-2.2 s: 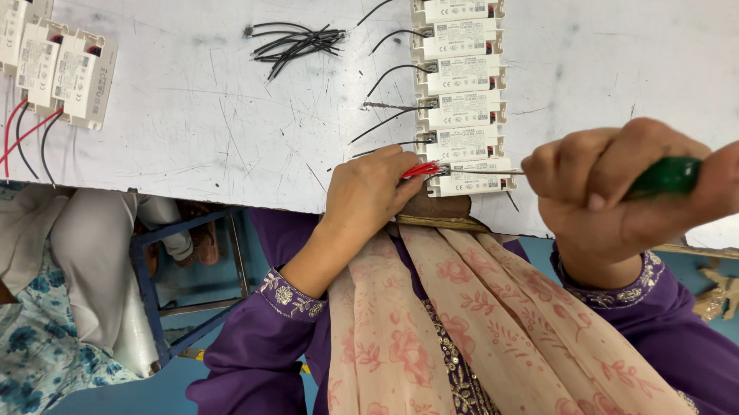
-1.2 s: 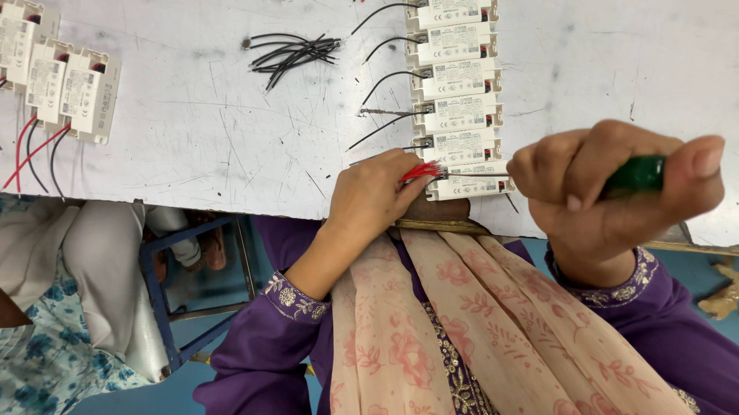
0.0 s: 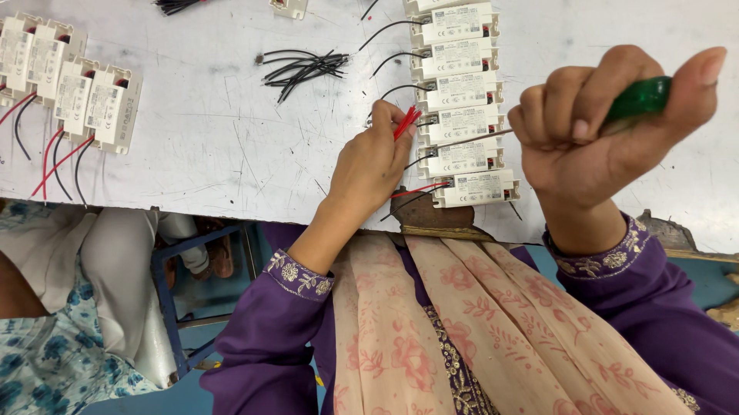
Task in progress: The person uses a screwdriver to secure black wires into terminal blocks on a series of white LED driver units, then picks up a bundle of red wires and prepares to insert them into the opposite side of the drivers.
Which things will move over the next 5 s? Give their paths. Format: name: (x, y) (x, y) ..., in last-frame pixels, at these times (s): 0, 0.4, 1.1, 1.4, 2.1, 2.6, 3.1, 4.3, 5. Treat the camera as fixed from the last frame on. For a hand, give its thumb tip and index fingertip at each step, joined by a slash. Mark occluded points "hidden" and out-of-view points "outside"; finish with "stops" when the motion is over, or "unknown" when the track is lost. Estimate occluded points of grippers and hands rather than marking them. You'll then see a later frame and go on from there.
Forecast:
green-handled screwdriver: (635, 100) (636, 102) (638, 102) (630, 103) (626, 110) (625, 111) (624, 117) (605, 112) (642, 48)
bundle of red wires: (405, 123) (403, 126) (401, 140) (403, 139) (410, 136) (410, 140) (413, 140) (410, 141) (416, 110)
left hand: (410, 129)/(394, 124) (415, 134)/(393, 136) (416, 149)/(402, 136) (412, 151)/(401, 137) (412, 152)/(401, 133) (416, 156)/(400, 141) (417, 156)/(401, 143) (424, 150)/(408, 151) (424, 118)/(420, 109)
right hand: (732, 66)/(592, 140) (735, 74)/(594, 142) (735, 73)/(595, 142) (720, 76)/(589, 144) (717, 83)/(582, 150) (713, 84)/(583, 149) (717, 86)/(584, 156) (692, 82)/(569, 148) outside/(601, 93)

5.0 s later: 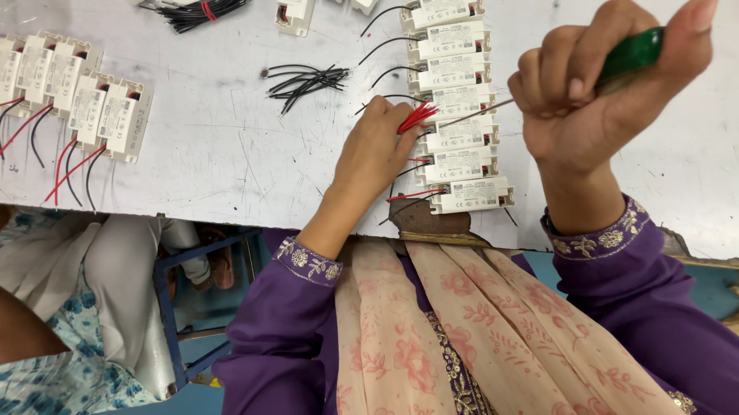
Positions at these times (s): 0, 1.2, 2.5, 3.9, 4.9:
green-handled screwdriver: (626, 58) (608, 64) (591, 86) (658, 39) (634, 20)
bundle of red wires: (415, 118) (418, 125) (428, 132) (423, 65) (405, 91)
left hand: (422, 126)/(418, 117) (415, 139)/(408, 129) (420, 144)/(412, 137) (432, 74)/(414, 73) (411, 109)/(395, 102)
right hand: (726, 19)/(590, 100) (702, 28)/(580, 112) (676, 52)/(560, 129) outside/(612, 88) outside/(590, 68)

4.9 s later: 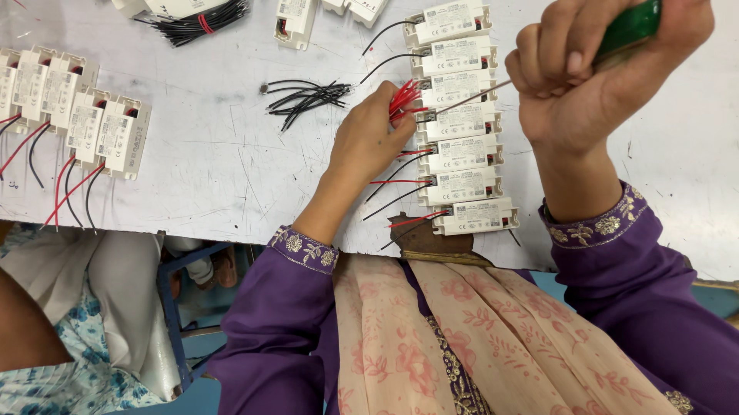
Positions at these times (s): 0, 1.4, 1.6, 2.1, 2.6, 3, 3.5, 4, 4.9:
green-handled screwdriver: (626, 30) (613, 38) (612, 38) (610, 35) (595, 51) (593, 58) (705, 14) (568, 95) (475, 179)
bundle of red wires: (403, 99) (408, 103) (408, 105) (410, 107) (416, 103) (419, 107) (381, 86) (291, 91) (426, 126)
short red wire: (415, 110) (420, 112) (419, 114) (418, 115) (422, 115) (426, 120) (407, 142) stops
left hand: (410, 116)/(394, 110) (413, 120)/(395, 117) (413, 121)/(396, 117) (413, 122)/(398, 119) (418, 119)/(402, 114) (420, 123)/(404, 116) (384, 93)/(381, 110) (268, 48)/(295, 102) (460, 106)/(451, 151)
right hand: outside/(584, 76) (692, 6)/(579, 89) outside/(575, 85) (685, 5)/(574, 87) (679, 13)/(565, 97) (678, 27)/(562, 101) outside/(648, 54) (521, 91)/(515, 104) (501, 115)/(432, 111)

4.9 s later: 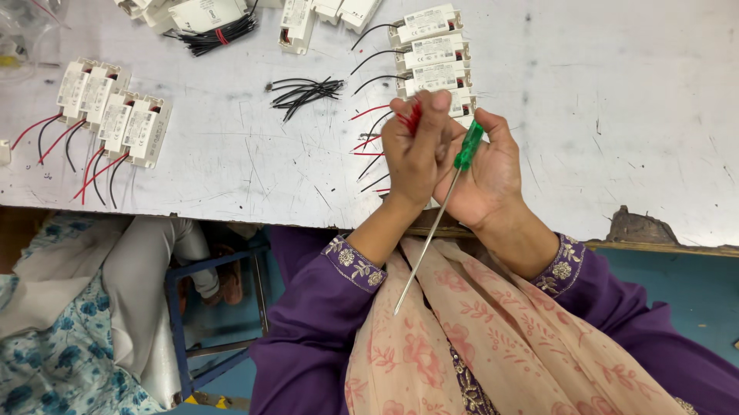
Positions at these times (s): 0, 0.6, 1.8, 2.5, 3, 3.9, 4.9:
green-handled screwdriver: (460, 167) (469, 139) (446, 147) (656, 79) (618, 97) (659, 23) outside
bundle of red wires: (412, 118) (407, 118) hidden (371, 117) (368, 121) (404, 69) (411, 74)
left hand: (439, 98)/(436, 140) (376, 75)/(393, 115) (422, 152)/(417, 132) (371, 122)/(382, 137) (382, 131)/(379, 130) (408, 83)/(393, 83) (409, 88)/(395, 87)
right hand: (477, 110)/(419, 109) (442, 139)/(431, 122) (436, 160)/(443, 159) (705, 48)/(628, 95) (654, 54)/(614, 124) outside/(624, 49) outside/(533, 16)

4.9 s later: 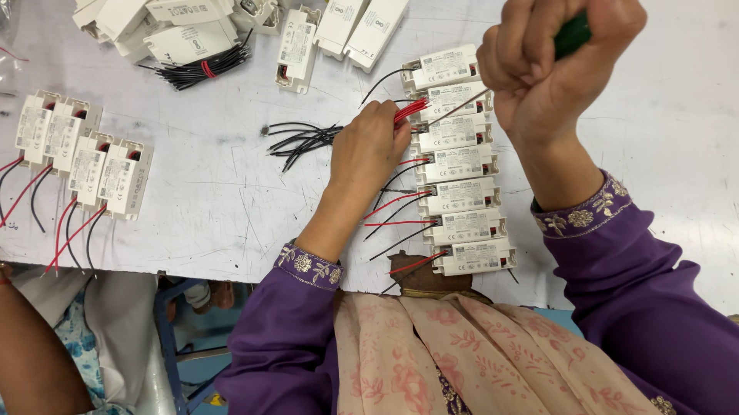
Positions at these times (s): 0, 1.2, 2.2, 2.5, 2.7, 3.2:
green-handled screwdriver: (569, 37) (544, 40) (603, 3) (614, 1) stops
bundle of red wires: (409, 111) (415, 110) (406, 80) (405, 85) stops
left hand: (407, 126)/(391, 124) (412, 128)/(395, 123) (414, 99)/(395, 83) (409, 102)/(391, 99) (410, 102)/(391, 100) (410, 106)/(396, 96)
right hand: outside/(549, 77) outside/(531, 79) outside/(576, 40) outside/(581, 41) outside/(576, 44) outside/(577, 46)

